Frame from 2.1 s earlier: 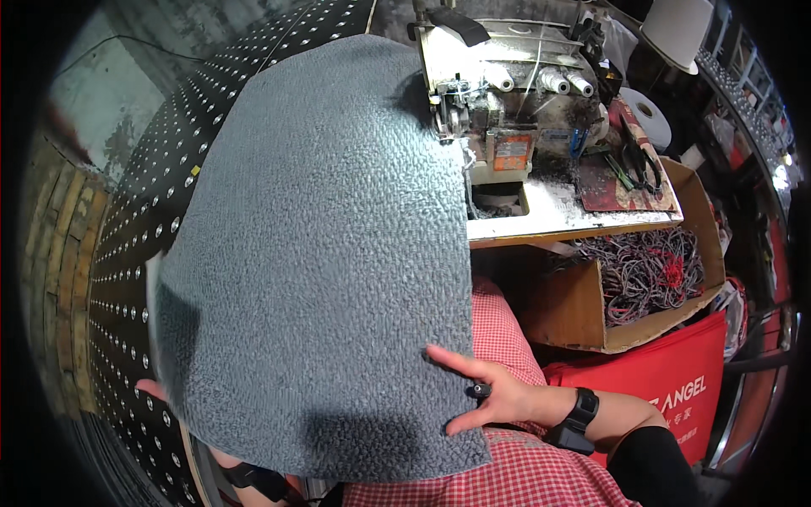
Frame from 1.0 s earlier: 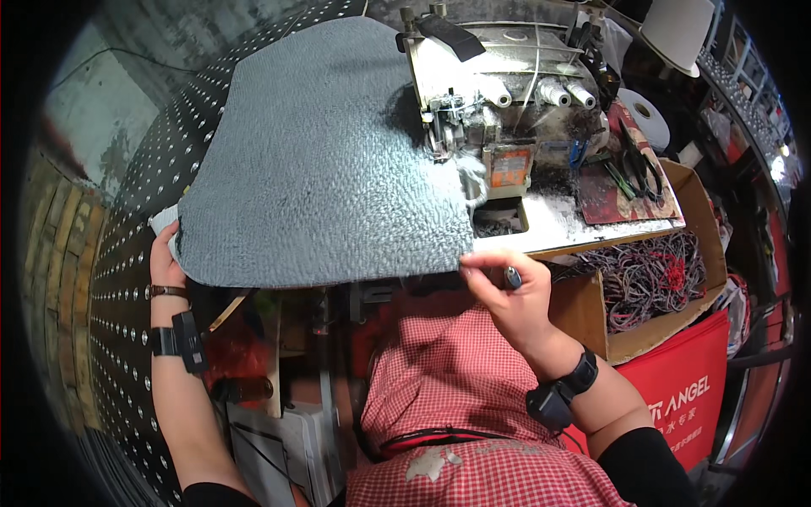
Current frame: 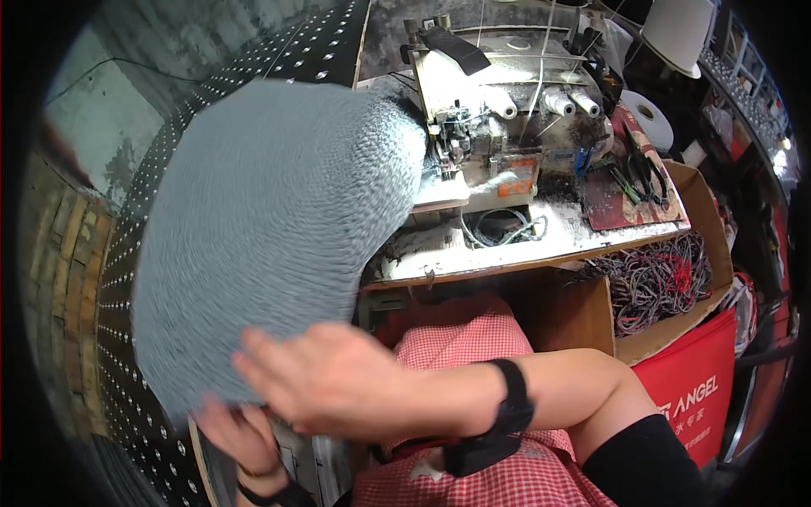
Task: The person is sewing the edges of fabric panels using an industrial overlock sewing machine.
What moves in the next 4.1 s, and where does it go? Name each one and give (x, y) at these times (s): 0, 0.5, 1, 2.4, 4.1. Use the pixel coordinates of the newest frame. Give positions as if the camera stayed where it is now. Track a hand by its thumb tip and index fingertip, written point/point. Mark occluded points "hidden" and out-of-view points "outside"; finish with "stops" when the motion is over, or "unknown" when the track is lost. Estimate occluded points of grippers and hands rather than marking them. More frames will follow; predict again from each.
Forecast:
grey textured fabric mat: (272, 215) (290, 314) (304, 340) (310, 231) (278, 252)
black and red lighter: (481, 220) (487, 224) (476, 245) (491, 322) (246, 408)
left hand: (214, 393)/(188, 355) (173, 409)/(187, 389) (183, 481)/(190, 461) (169, 314)/(180, 303) (146, 448)/(129, 432)
right hand: (288, 396)/(256, 355) (439, 222)/(446, 179) (436, 246)/(442, 207) (447, 319)/(451, 275) (242, 433)/(263, 415)

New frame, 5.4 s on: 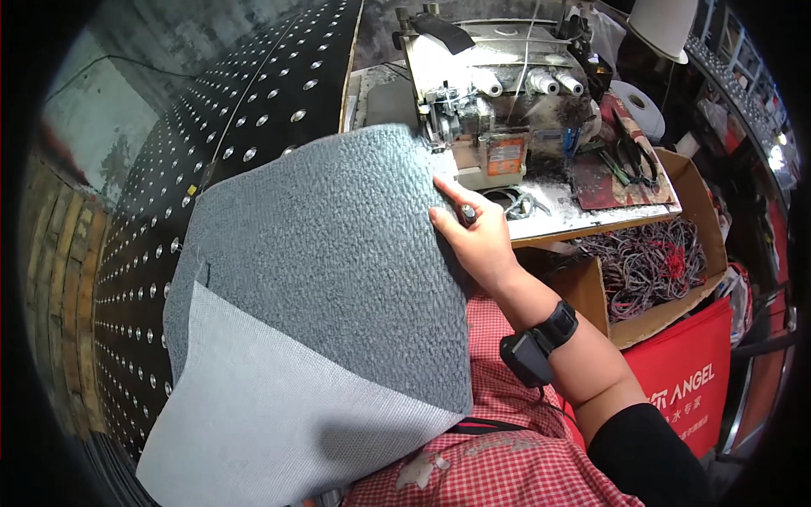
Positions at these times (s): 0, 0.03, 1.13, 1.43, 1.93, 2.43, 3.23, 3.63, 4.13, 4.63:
grey textured fabric mat: (323, 311) (325, 306) (322, 248) (321, 250) (324, 233) (330, 182) (325, 114) (311, 112) (295, 111) (309, 89)
black and red lighter: (466, 214) (466, 210) (479, 352) (481, 392) (491, 370) (513, 336) (565, 305) (581, 294) (506, 190) (405, 175)
left hand: (202, 455)/(211, 428) (203, 453)/(212, 426) (189, 398)/(201, 350) (179, 394)/(198, 352) (149, 378)/(170, 347) (190, 265)/(207, 256) (214, 161)/(217, 161) (201, 162)/(204, 167) (355, 172)/(393, 144) (353, 147)/(355, 132)
right hand: (433, 219)/(436, 186) (434, 214)/(436, 181) (456, 423)/(431, 381) (457, 435)/(427, 353) (454, 401)/(434, 334) (469, 343)/(453, 323) (619, 277)/(610, 272) (570, 303)/(569, 293) (494, 203)/(480, 189) (412, 146)/(392, 187)

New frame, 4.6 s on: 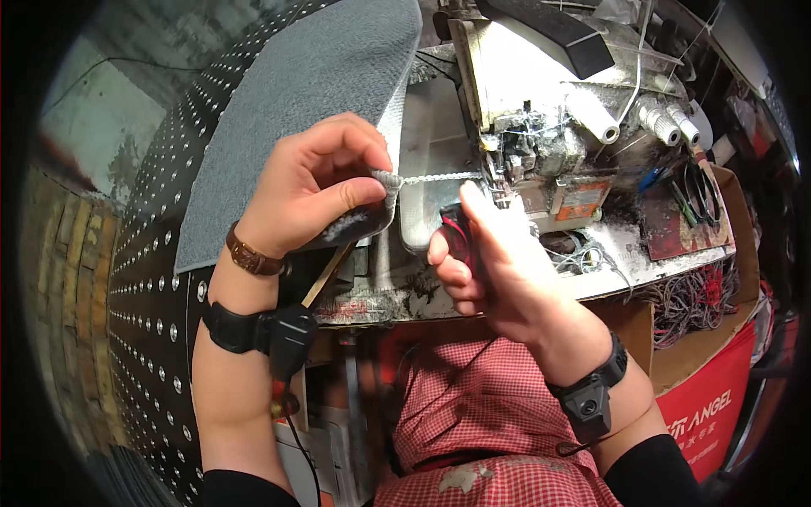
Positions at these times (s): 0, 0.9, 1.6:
black and red lighter: (456, 237) (438, 233) (433, 188)
left hand: (380, 197)/(381, 172) (384, 207)/(378, 188) (375, 206)/(367, 183)
right hand: (466, 192)/(437, 255) (445, 193)/(423, 250) (433, 199)/(430, 201)

